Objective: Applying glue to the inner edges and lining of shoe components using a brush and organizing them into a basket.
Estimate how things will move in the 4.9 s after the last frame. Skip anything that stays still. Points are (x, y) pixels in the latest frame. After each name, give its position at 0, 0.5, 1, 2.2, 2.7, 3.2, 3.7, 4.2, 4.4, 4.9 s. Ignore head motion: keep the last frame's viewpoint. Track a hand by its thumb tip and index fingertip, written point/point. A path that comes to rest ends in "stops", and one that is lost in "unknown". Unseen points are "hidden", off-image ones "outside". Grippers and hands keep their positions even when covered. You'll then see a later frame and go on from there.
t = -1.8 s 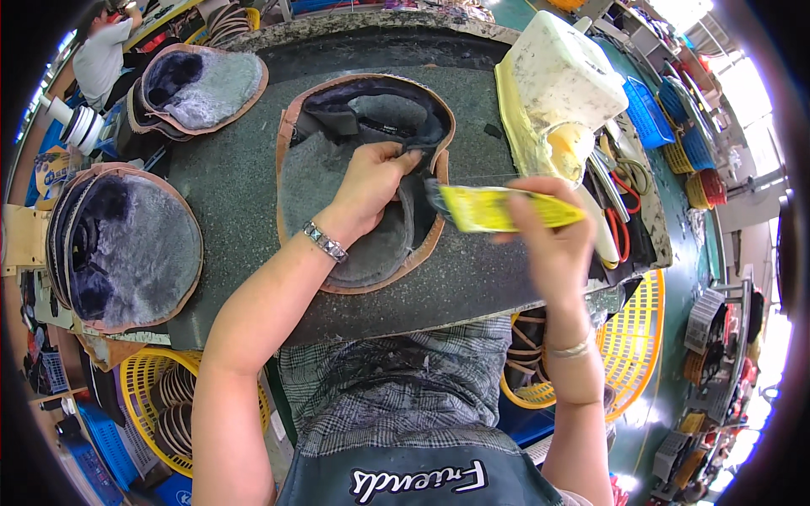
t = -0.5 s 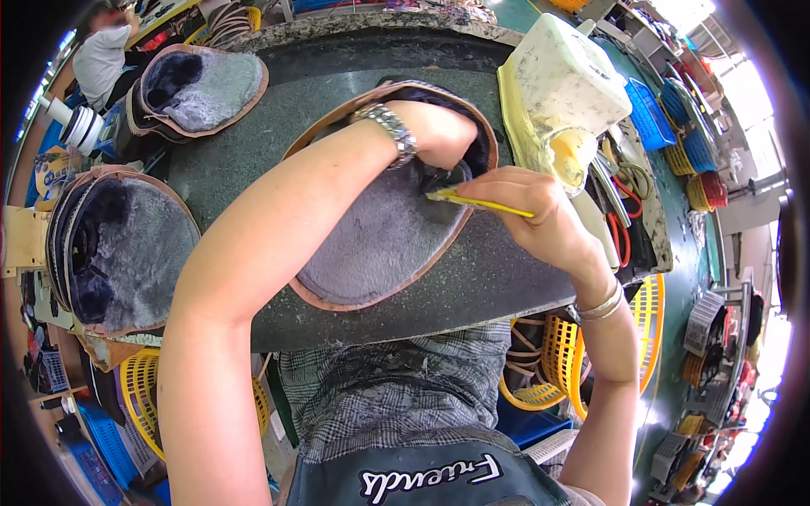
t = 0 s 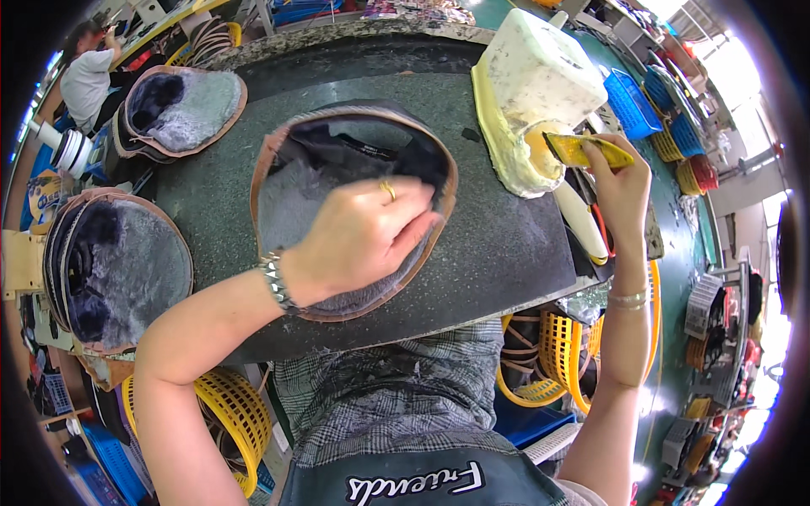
yellow glue brush: (585, 151) (584, 182) (450, 204) (389, 245) (354, 223) (490, 240) (554, 238) (543, 234) (533, 222) (541, 208)
black fur-lined boot upper: (351, 206) (343, 146) (352, 147) (320, 169) (320, 191) (315, 156) (250, 92) (190, 91) stops
black fur-lined boot upper: (127, 272) (127, 272) (127, 272) (127, 272) (127, 272) (127, 272) (127, 272) (127, 272) (103, 271) (208, 264)
left hand: (407, 228)/(427, 185) (281, 150)/(299, 112) (331, 167)/(326, 163) (292, 208)/(294, 192) (290, 206)/(286, 204) (268, 234)/(288, 194) (218, 169)/(226, 133) (183, 145)/(193, 87) (103, 238)/(85, 206) (210, 180)/(213, 158)
right hand: (581, 150)/(580, 144) (586, 177)/(584, 172) (456, 204)/(450, 194) (375, 218)/(351, 220) (340, 224)/(340, 211) (526, 221)/(498, 203) (586, 229)/(568, 213) (572, 224)/(555, 210) (559, 211)/(543, 199) (571, 200)/(552, 185)

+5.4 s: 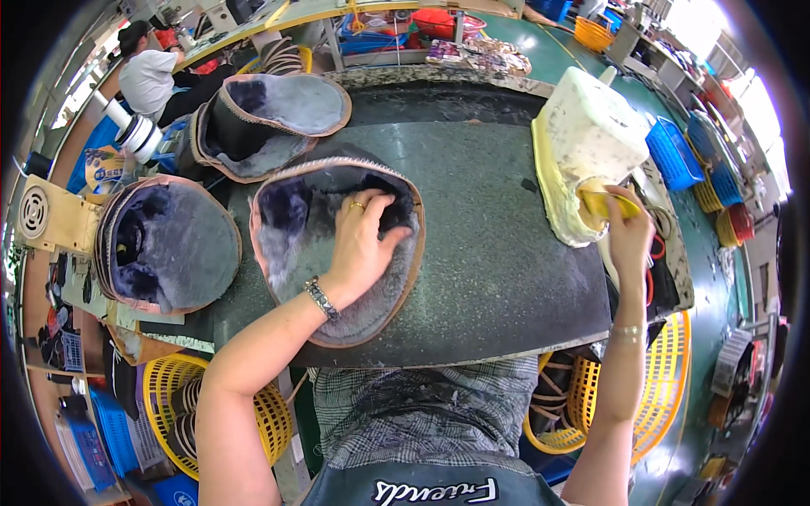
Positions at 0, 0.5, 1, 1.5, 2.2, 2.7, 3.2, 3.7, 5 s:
yellow glue brush: (607, 205) (566, 256) (500, 250) (504, 251) (579, 221) (616, 212) (603, 260) (493, 252) (584, 269)
black fur-lined boot upper: (337, 250) (360, 236) (365, 235) (371, 232) (355, 233) (428, 163) (402, 175) (397, 183) (304, 87)
left hand: (404, 231)/(388, 196) (426, 208)/(423, 203) (416, 252)/(418, 233) (435, 217)/(429, 212) (419, 269)/(425, 238) (319, 142)/(338, 92) (362, 214)/(360, 194) (356, 191)/(342, 191) (263, 78)/(262, 68)
right hand: (610, 201)/(608, 194) (583, 249)/(572, 239) (517, 252)/(507, 239) (512, 254)/(504, 240) (580, 225)/(577, 211) (622, 204)/(621, 207) (616, 250)/(605, 246) (517, 234)/(504, 218) (609, 261)/(602, 249)

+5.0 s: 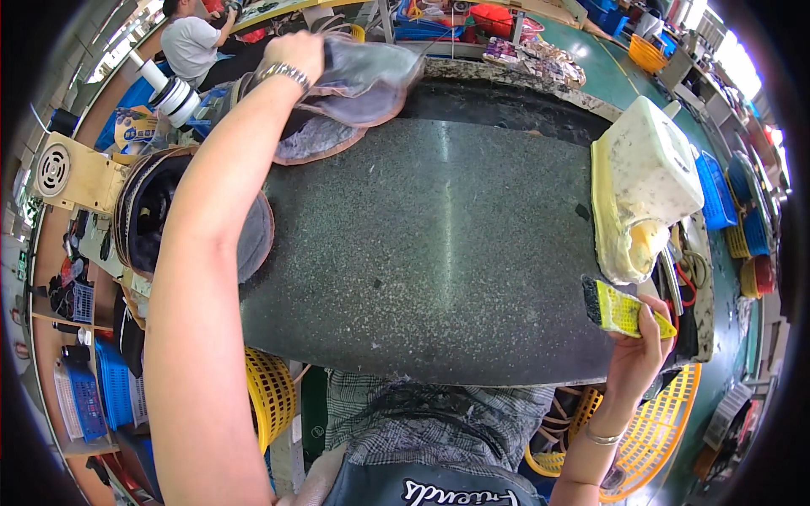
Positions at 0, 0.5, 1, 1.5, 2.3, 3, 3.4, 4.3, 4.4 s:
yellow glue brush: (624, 311) (619, 295) (654, 244) (639, 298) (669, 265) (640, 303) (585, 279) (445, 308) (453, 306)
black fur-lined boot upper: (361, 68) (379, 89) stops
black fur-lined boot upper: (196, 215) (199, 215) (432, 259) (457, 241) (458, 242) (469, 172) (468, 168) (447, 189) (436, 191)
left hand: (316, 52)/(316, 42) (251, 262)/(233, 212) (383, 340)/(414, 313) (507, 239)/(512, 220) (485, 233)/(513, 203) (462, 250)/(453, 200) (454, 204)/(455, 195) (387, 217)/(411, 200) (382, 213)/(394, 192)
right hand: (649, 308)/(644, 294) (648, 296)/(641, 281) (657, 236)/(656, 230) (654, 289)/(649, 277) (667, 258)/(665, 247) (653, 293)/(647, 287) (596, 277)/(590, 264) (453, 289)/(439, 247) (450, 286)/(439, 248)

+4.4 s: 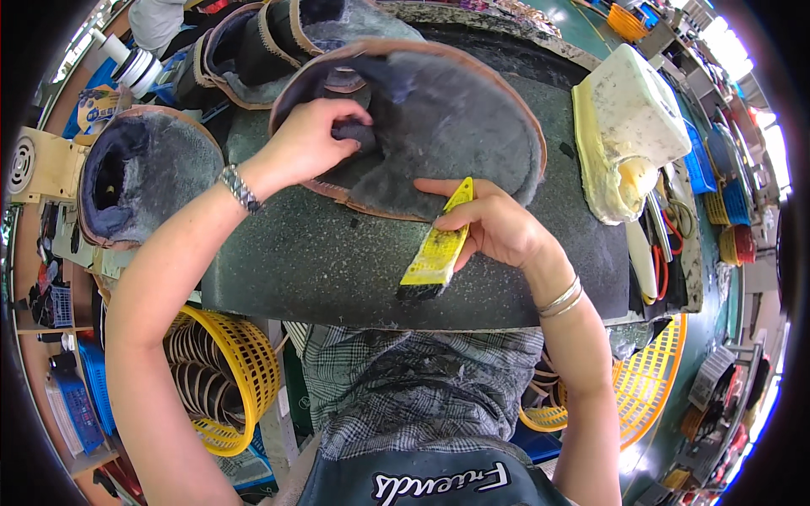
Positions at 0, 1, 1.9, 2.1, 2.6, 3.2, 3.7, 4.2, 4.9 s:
yellow glue brush: (438, 245) (539, 224) (642, 254) (639, 238) (654, 203) (480, 190) (640, 208) (656, 217) (530, 196)
black fur-lined boot upper: (413, 129) (395, 11) stops
black fur-lined boot upper: (151, 173) (151, 173) (153, 172) (152, 189) (362, 195) (377, 182) (375, 186) (455, 106) (450, 118)
left hand: (356, 152)/(368, 130) (330, 108)/(365, 54) (133, 107)/(112, 79) (84, 163)/(86, 140) (405, 190)/(405, 122) (441, 144)/(427, 145) (428, 196)/(455, 156) (381, 145)/(400, 98) (405, 150)/(395, 150)
right hand: (434, 222)/(418, 187) (562, 215)/(555, 205) (665, 256)/(660, 240) (665, 241)/(660, 225) (660, 193)/(656, 186) (493, 203)/(476, 184) (641, 205)/(641, 195) (664, 210)/(660, 206) (551, 184)/(539, 171)

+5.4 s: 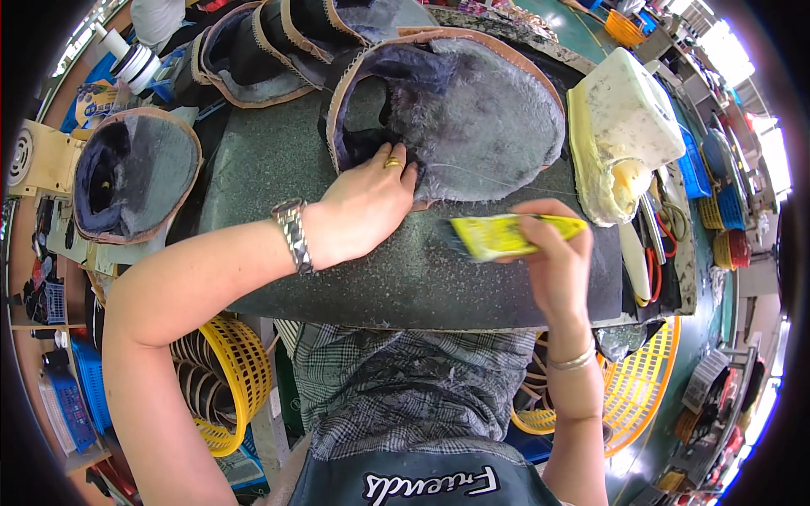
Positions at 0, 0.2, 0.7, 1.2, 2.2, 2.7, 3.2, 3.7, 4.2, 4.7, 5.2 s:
yellow glue brush: (513, 235) (579, 240) (524, 202) (525, 303) (586, 261) (652, 220) (617, 247) (599, 228) (601, 211) (573, 215) (584, 235)
black fur-lined boot upper: (443, 119) (451, 107) (470, 127) (492, 69) (421, 25) stops
black fur-lined boot upper: (137, 175) (137, 175) (137, 175) (137, 175) (121, 179) (424, 215) (431, 206) (429, 192) (425, 189) (426, 188) (435, 187)
left hand: (388, 184)/(411, 158) (366, 98)/(401, 53) (350, 141)/(348, 64) (356, 49)/outside (164, 187)/(162, 163) (329, 355)/(399, 271) (481, 206)/(487, 195) (482, 176)/(490, 169) (470, 140)/(475, 141) (475, 206)/(471, 184) (472, 194)/(459, 191)
right hand: (528, 221)/(516, 214) (601, 232)/(592, 221) (534, 194)/(529, 187) (546, 282)/(536, 270) (616, 249)/(612, 235) (656, 208)/(653, 201) (631, 247)/(628, 230) (612, 231)/(610, 212) (613, 217)/(613, 202) (584, 227)/(571, 215) (592, 231)/(586, 218)

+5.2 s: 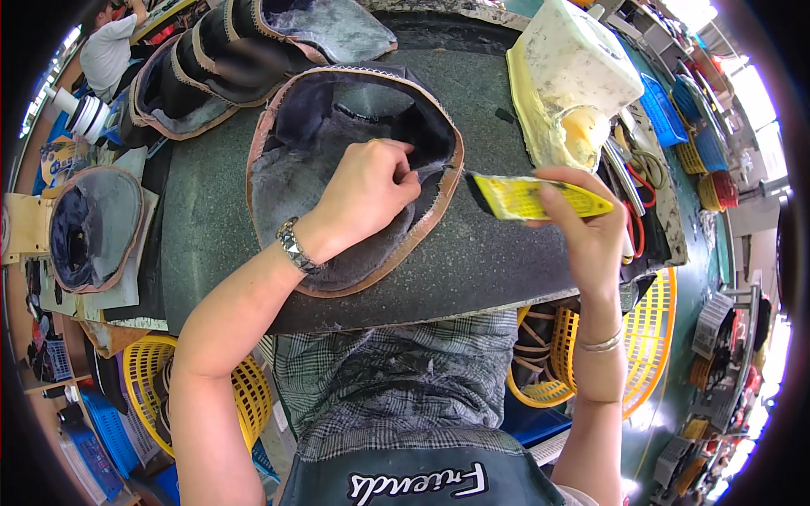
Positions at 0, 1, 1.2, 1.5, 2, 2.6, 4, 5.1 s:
yellow glue brush: (537, 199) (611, 146) (611, 152) (620, 200) (595, 184) (403, 172) (574, 199) (593, 191)
black fur-lined boot upper: (354, 180) (350, 155) (370, 157) (341, 151) (356, 86) (340, 94) (336, 117) (350, 4)
left hand: (410, 178)/(397, 177) (292, 65)/(321, 22) (285, 134)/(318, 84) (302, 233)/(293, 162) (375, 120)/(360, 115) (327, 132)/(343, 126) (223, 91)/(245, 38) (137, 242)/(121, 199)
right hand: (545, 193)/(537, 179) (618, 137)/(615, 128) (613, 145)/(608, 137) (634, 191)/(626, 179) (615, 180)/(604, 163) (406, 171)/(382, 151) (586, 176)/(583, 173) (617, 182)/(605, 165)

